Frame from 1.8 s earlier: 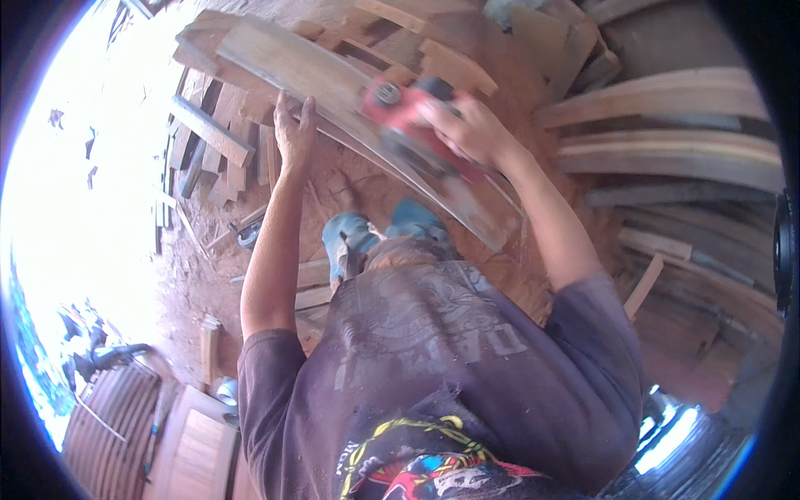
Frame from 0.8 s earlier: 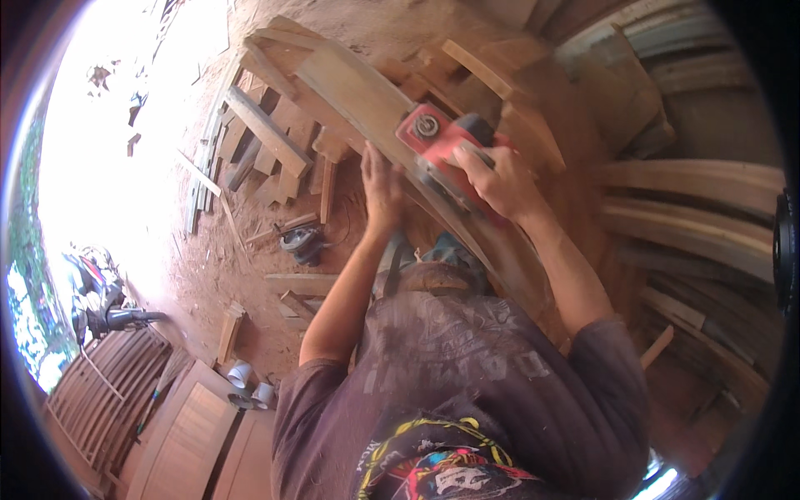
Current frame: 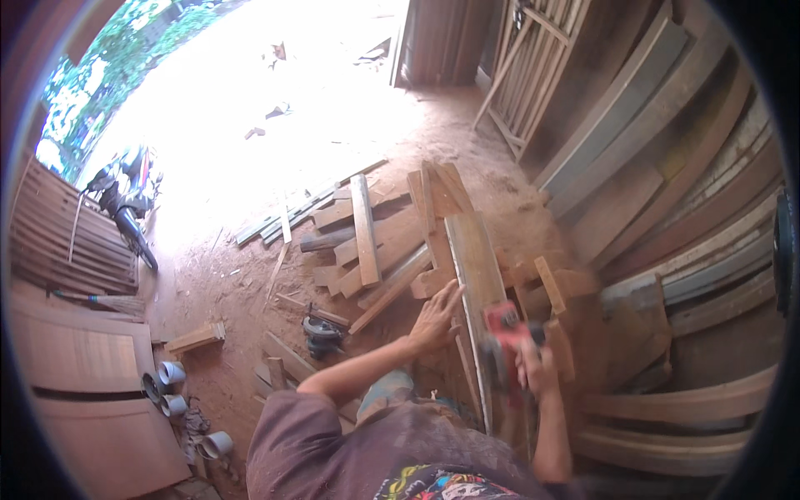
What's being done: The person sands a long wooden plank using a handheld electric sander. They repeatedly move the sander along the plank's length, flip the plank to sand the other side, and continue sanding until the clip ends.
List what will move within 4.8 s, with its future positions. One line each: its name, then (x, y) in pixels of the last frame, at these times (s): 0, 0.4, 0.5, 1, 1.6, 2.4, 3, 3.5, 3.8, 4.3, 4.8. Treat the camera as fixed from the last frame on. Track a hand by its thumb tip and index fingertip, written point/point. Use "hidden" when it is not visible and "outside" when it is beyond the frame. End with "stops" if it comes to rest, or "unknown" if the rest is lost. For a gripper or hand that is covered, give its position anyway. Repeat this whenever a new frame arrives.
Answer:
red electric hand planer (sander): (510, 340) (540, 447) (546, 454) (549, 481) (528, 488) (533, 492) (552, 486) (547, 490) (547, 489) (528, 465) (490, 423)
long wooden plank: (481, 294) (487, 313) (486, 322) (485, 354) (493, 355) (484, 356) (489, 351) (485, 337) (484, 337) (482, 275) (482, 275)
left hand: (460, 331)/(464, 286) (460, 350)/(515, 324) (461, 359)/(514, 330) (480, 370)/(479, 325) (432, 384)/(414, 367) (483, 428)/(465, 427) (506, 451)/(496, 428) (515, 455)/(533, 432) (483, 446)/(530, 431) outside (441, 497)/outside
right hand: (525, 338)/(511, 353) (560, 453)/(542, 456) (566, 465)/(545, 467) (568, 483)/(550, 486) (554, 485)/(536, 488) (554, 482)/(539, 487) (569, 484)/(553, 484) (565, 488)/(547, 489) (560, 491)/(545, 491) (533, 460)/(524, 461) (516, 378)/(508, 392)

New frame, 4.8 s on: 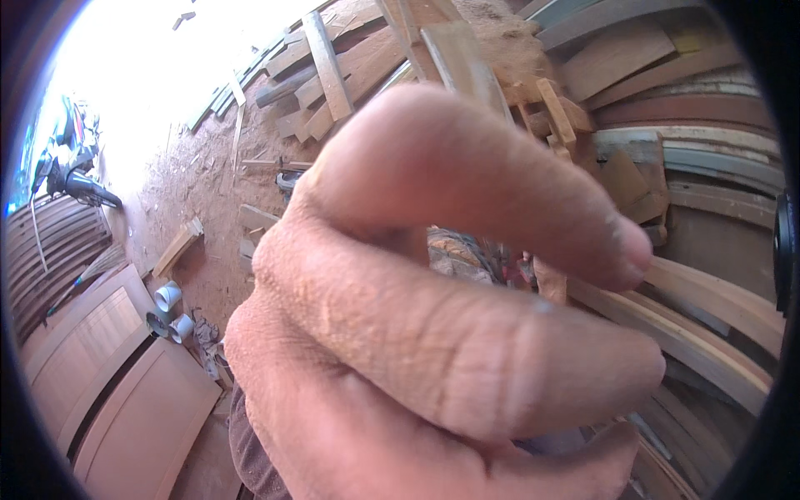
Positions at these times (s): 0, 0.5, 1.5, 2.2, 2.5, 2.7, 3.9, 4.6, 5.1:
red electric hand planer (sander): (512, 269) (509, 150) (515, 150) (515, 179) (515, 179) (515, 179) (481, 198) (468, 196) (461, 197)
left hand: (575, 462)/(609, 486) (485, 14)/(485, 5) outside (527, 95)/(524, 108) (531, 126)/(521, 119) (472, 107)/(446, 82) (441, 170)/(460, 180) (433, 182)/(445, 184) (427, 184)/(438, 191)
right hand: (538, 214)/(524, 229) (529, 165)/(520, 182) (524, 173)/(521, 186) (521, 124)/(538, 108) (547, 149)/(550, 142) (594, 220)/(590, 212) (538, 250)/(538, 245) (507, 217)/(505, 217) (514, 160)/(514, 159)

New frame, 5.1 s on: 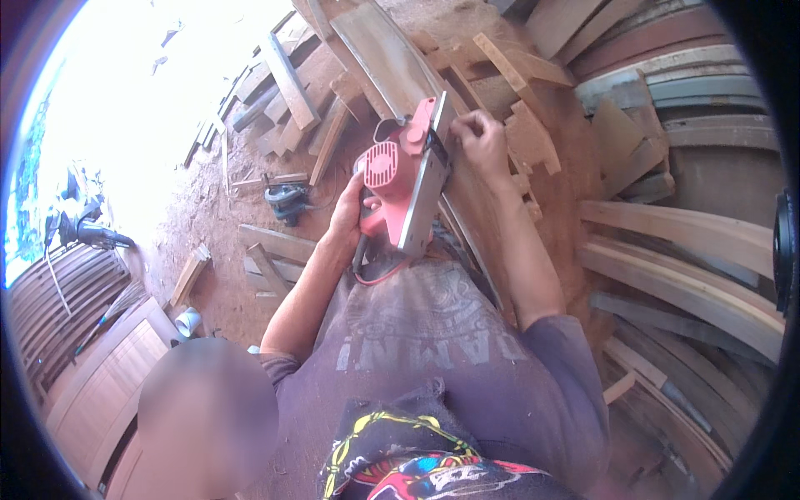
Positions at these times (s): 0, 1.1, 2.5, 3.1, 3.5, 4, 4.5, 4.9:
red electric hand planer (sander): (404, 177) (376, 174) (485, 158) (485, 160) (491, 179) (533, 305) (492, 209) (518, 300)
long wooden plank: (419, 90) (419, 90) (419, 90) (419, 90) (419, 90) (462, 168) (472, 200) (472, 200)
left hand: (364, 172)/(376, 176) (352, 169)/(358, 172) (468, 161)/(475, 161) outside (330, 44)/(310, 40) (423, 155)/(403, 136) (413, 207)/(393, 189) (325, 303)/(325, 301)
right hand: (450, 125)/(451, 125) (440, 124)/(444, 120) (475, 167)/(478, 158) (478, 163)/(492, 158) (507, 186)/(490, 198) (551, 313)/(542, 329) (509, 180)/(489, 196) (534, 304)/(528, 319)

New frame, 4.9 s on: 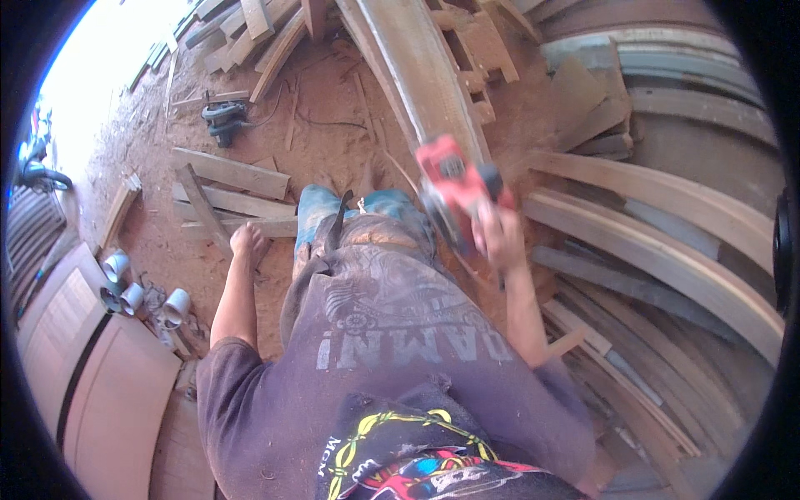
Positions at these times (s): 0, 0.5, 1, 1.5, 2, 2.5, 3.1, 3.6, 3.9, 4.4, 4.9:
red electric hand planer (sander): (462, 196) (423, 30) (481, 194) (444, 81) (468, 124) (487, 176) (444, 54) (485, 180) (454, 73) outside (471, 145)
long wooden plank: (425, 75) (425, 75) (425, 75) (425, 75) (427, 65) (431, 71) (427, 61) (417, 61) (405, 22) (410, 35) (408, 53)
left hand: (250, 220)/(251, 220) (272, 187)/(273, 184) (262, 245)/(264, 244) (377, 112)/(373, 102) (412, 129)/(398, 101) (414, 127)/(400, 101) (402, 115)/(396, 94) (373, 44)/(359, 28) (384, 59)/(374, 35) (387, 61)/(377, 43) (498, 115)/(490, 105)
right hand: (482, 198)/(474, 220) outside/(423, 9) (518, 193)/(500, 211) (471, 46)/(456, 72) (493, 108)/(476, 134) (508, 173)/(498, 201) (457, 19)/(440, 43) (506, 190)/(495, 217) (477, 68)/(472, 101) outside (489, 140)/(468, 164)

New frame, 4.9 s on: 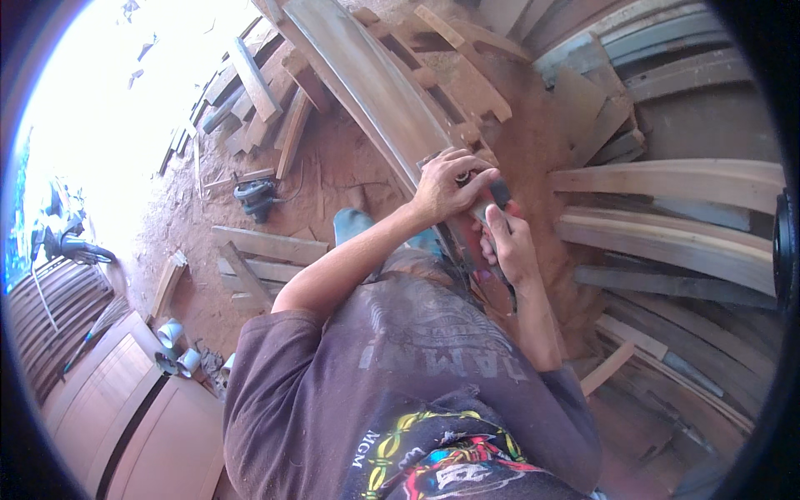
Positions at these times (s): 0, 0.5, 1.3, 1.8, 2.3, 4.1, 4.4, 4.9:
red electric hand planer (sander): (475, 212) (501, 260) (418, 105) outside (384, 97) (409, 81) (344, 23) (355, 53)
long wooden plank: (394, 106) (394, 106) (379, 84) (373, 71) (354, 61) (373, 79) (362, 66) (355, 75)
left hand: (495, 175)/(486, 165) (531, 234)/(509, 228) (363, 114)/(345, 89) (378, 120)/(359, 96) (316, 146)/(310, 135) (347, 98)/(327, 73) (353, 107)/(333, 81) (341, 109)/(329, 86)
right hand: (491, 205)/(477, 231) (520, 263)/(508, 284) (429, 101)/(439, 130) outside (401, 91)/(410, 118) (415, 74)/(417, 99) (341, 1)/(348, 25) (364, 45)/(365, 67)

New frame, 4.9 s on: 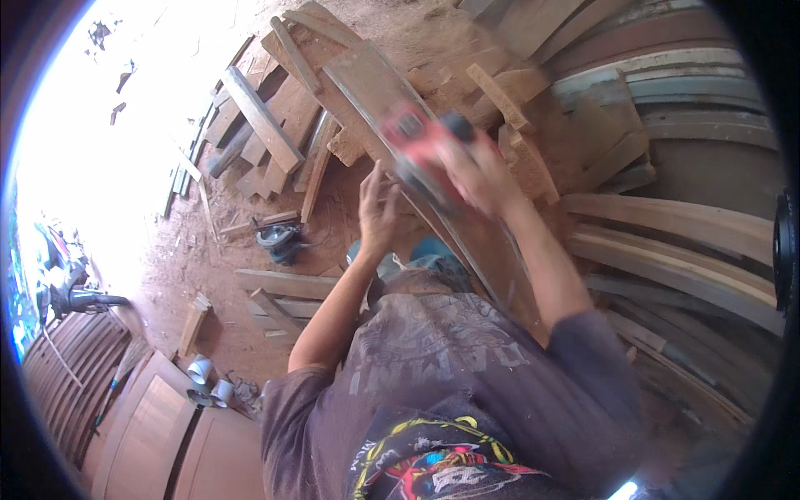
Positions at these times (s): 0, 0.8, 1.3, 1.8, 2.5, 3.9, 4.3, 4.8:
red electric hand planer (sander): (429, 154) (438, 160) (543, 330) (503, 248) (479, 209) (508, 281) (521, 287) (497, 229)
long wooden plank: (431, 181) (454, 209) (495, 250) (493, 277) stops
left hand: (397, 190)/(380, 162) (379, 176)/(364, 155) (408, 170)/(383, 144) (344, 228)/(327, 212) (387, 265)/(380, 256) (413, 375)/(411, 378) (419, 371)/(415, 373) (425, 372)/(420, 372)
right hand: (444, 152)/(437, 167) (443, 114)/(430, 146) (560, 342)/(551, 348) (511, 227)/(486, 229) (485, 171)/(486, 192) (527, 267)/(524, 284) (544, 279)/(532, 293) (510, 197)/(511, 217)

